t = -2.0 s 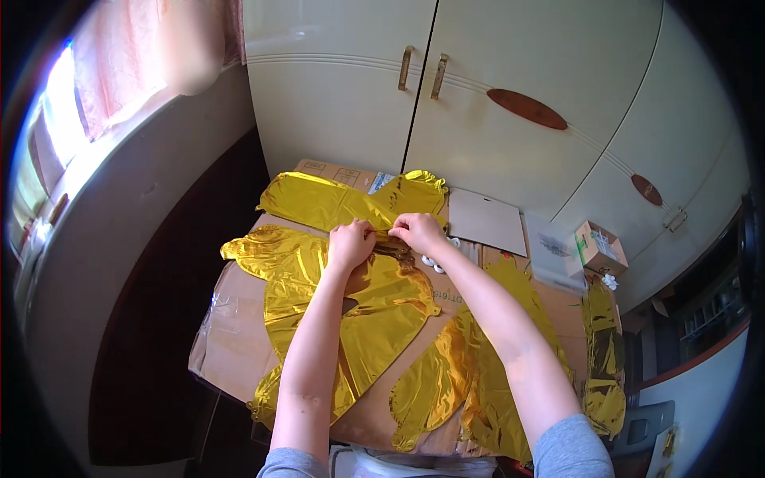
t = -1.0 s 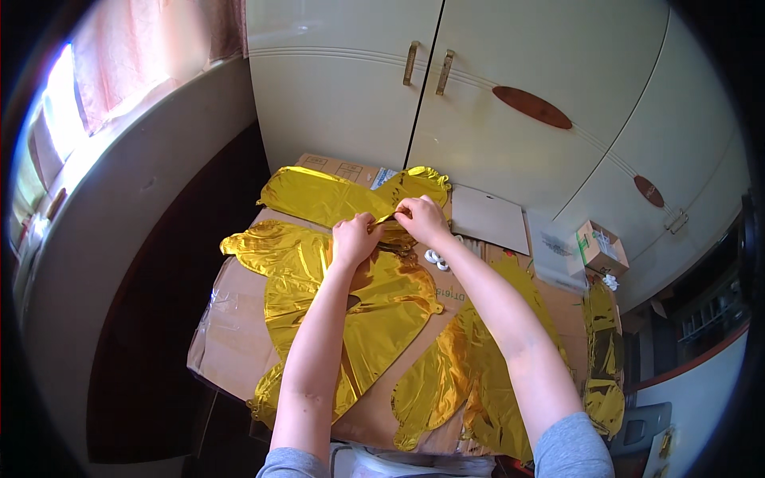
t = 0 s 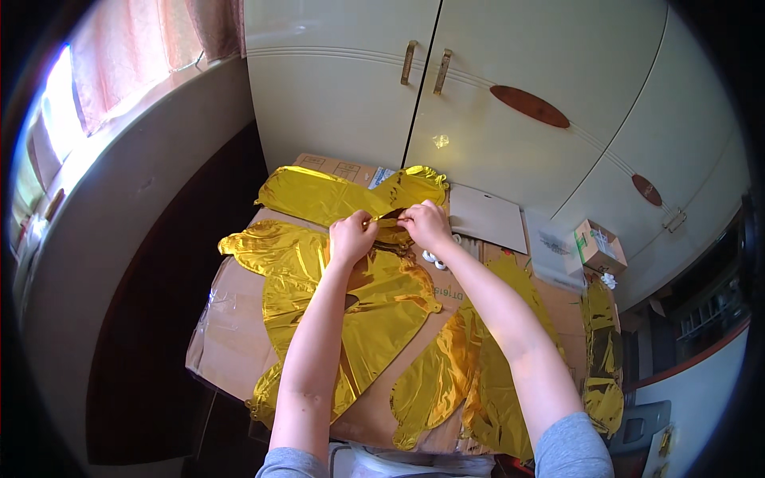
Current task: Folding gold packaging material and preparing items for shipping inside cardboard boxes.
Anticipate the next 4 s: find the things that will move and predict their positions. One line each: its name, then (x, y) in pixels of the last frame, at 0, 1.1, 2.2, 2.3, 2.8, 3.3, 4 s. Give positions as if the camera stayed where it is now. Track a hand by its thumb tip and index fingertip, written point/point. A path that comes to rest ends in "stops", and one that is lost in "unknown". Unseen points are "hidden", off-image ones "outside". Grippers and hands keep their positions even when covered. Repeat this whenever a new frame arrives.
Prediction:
gold foil L-shaped balloon: (380, 215) (371, 195) (492, 232) (555, 246) (588, 348) (522, 365) (517, 366)
left hand: (372, 222)/(368, 220) (337, 193)/(339, 189) (462, 189)/(470, 171) (479, 228)/(475, 202) (523, 246)/(531, 235) (461, 321)/(476, 312) (495, 349)/(498, 317)
right hand: (398, 222)/(401, 219) (382, 236)/(397, 199) (521, 260)/(522, 244) (601, 258)/(597, 244) (653, 382)/(656, 380) (519, 447)/(509, 443) (500, 446)/(496, 436)

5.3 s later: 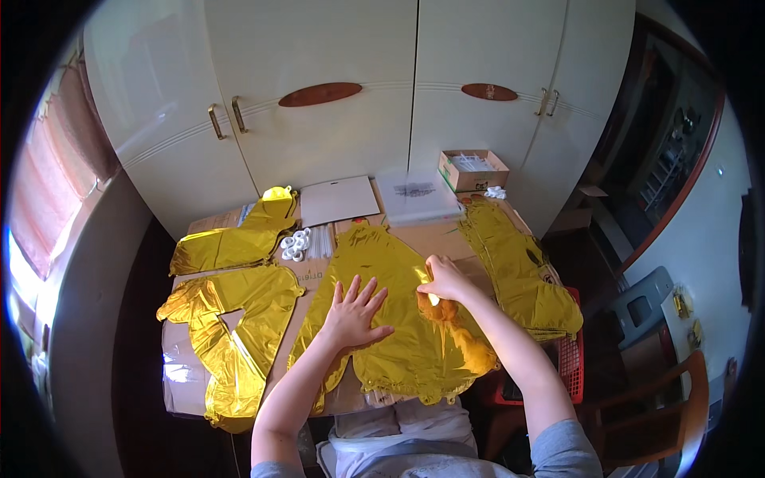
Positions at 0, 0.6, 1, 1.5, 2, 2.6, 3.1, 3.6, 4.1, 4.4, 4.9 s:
gold foil L-shaped balloon: (404, 320) (398, 321) (401, 322) (402, 329) (402, 331) (407, 334) (406, 333) (415, 328) (417, 335) (409, 336) (390, 335)
right hand: (419, 288)/(431, 264) (428, 308)/(424, 297) (429, 298)/(427, 295) (415, 307)/(404, 287) (411, 317)/(399, 274) (412, 318)/(397, 269) (414, 321)/(395, 265) (494, 355)/(502, 346) (486, 369)/(482, 374) (468, 369)/(470, 366) (395, 389)/(396, 384)

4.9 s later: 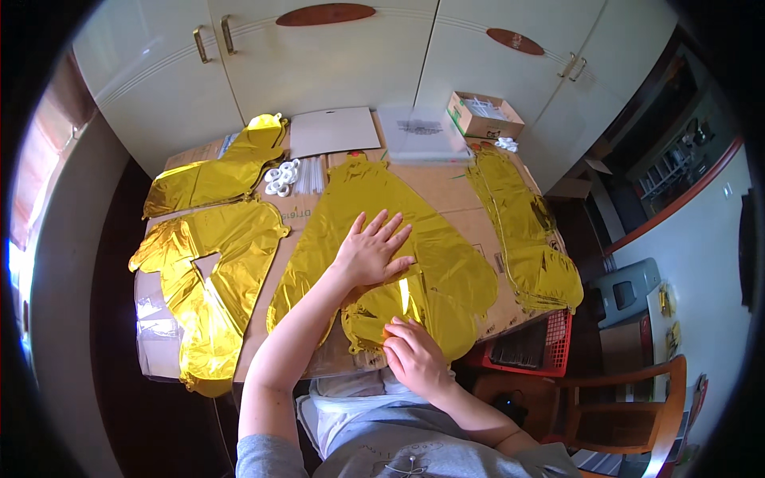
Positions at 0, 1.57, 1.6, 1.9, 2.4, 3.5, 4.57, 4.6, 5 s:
right hand: (386, 349)/(389, 344) (423, 336)/(416, 275) (423, 338)/(417, 275) (428, 350)/(420, 288) (467, 355)/(469, 351) (419, 367)/(418, 360) (448, 342)/(453, 330) (449, 341)/(454, 329) (456, 336)/(460, 321)

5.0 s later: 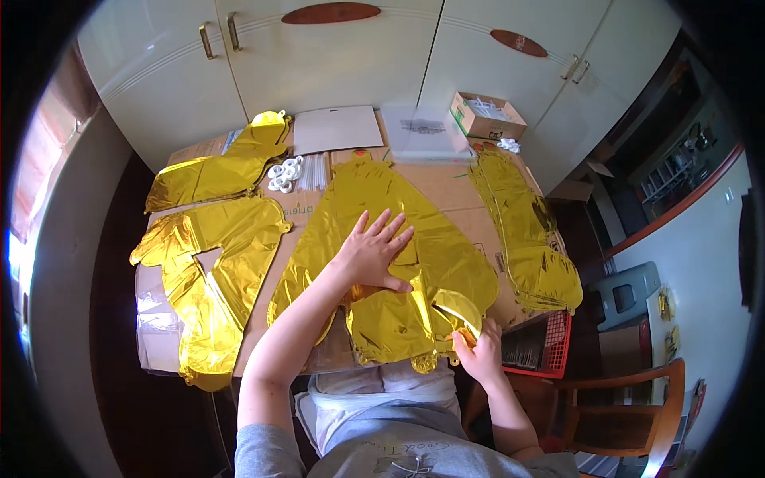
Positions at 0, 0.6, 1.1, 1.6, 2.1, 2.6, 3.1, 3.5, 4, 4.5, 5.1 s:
right hand: (455, 335)/(460, 320) (460, 329)/(465, 320) (468, 325)/(478, 323) (471, 320)/(480, 310) (472, 319)/(480, 309) (466, 326)/(474, 312) (457, 325)/(459, 303) (430, 342)/(429, 316) (422, 342)/(417, 322) (425, 331)/(421, 304) (425, 337)/(418, 284)

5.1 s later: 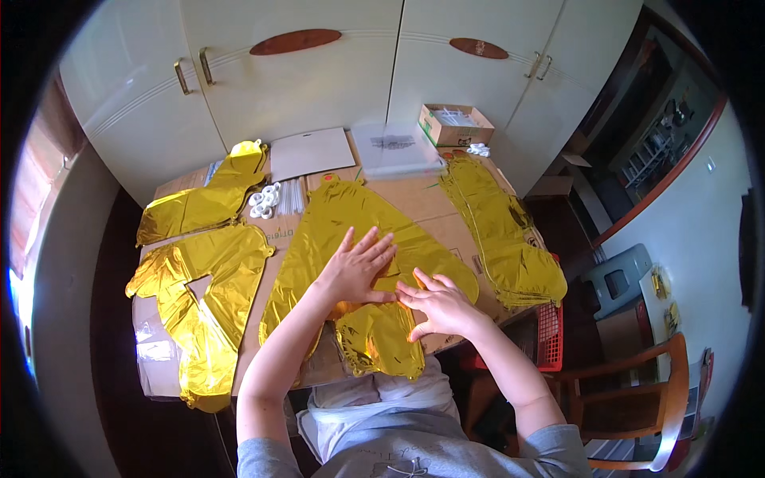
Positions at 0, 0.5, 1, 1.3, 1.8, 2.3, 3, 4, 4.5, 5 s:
left hand: (394, 299)/(395, 246) (386, 308)/(393, 262) (386, 311)/(396, 268) (384, 314)/(398, 274) stops

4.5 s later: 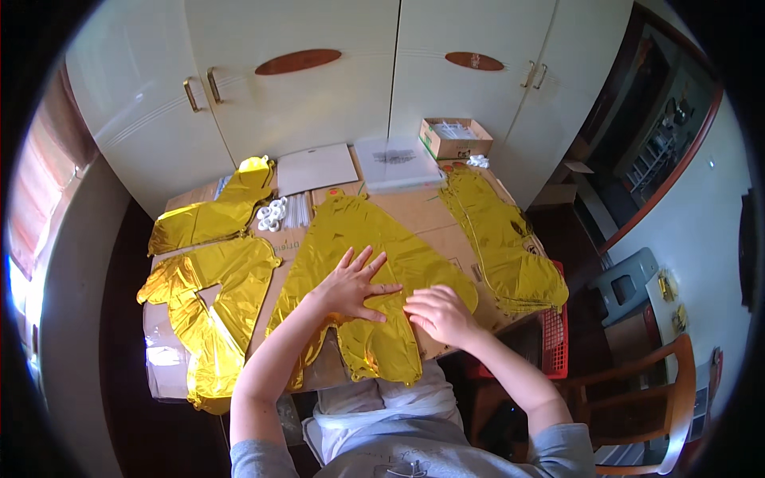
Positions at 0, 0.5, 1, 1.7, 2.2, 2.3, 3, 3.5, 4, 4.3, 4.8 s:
gold foil A-shaped balloon: (404, 261) (404, 261) (404, 261) (404, 261) (404, 261) (404, 261) (409, 268) (418, 274) (418, 269) (419, 278) (420, 277)
right hand: (410, 316)/(407, 304) (412, 340)/(408, 326) (406, 347)/(409, 329) (416, 362)/(410, 348) (422, 368)/(418, 366) (422, 373)/(420, 370) (415, 317)/(409, 288) (424, 335)/(423, 298) (439, 319)/(444, 286) (475, 328)/(493, 300) (480, 331)/(496, 304)

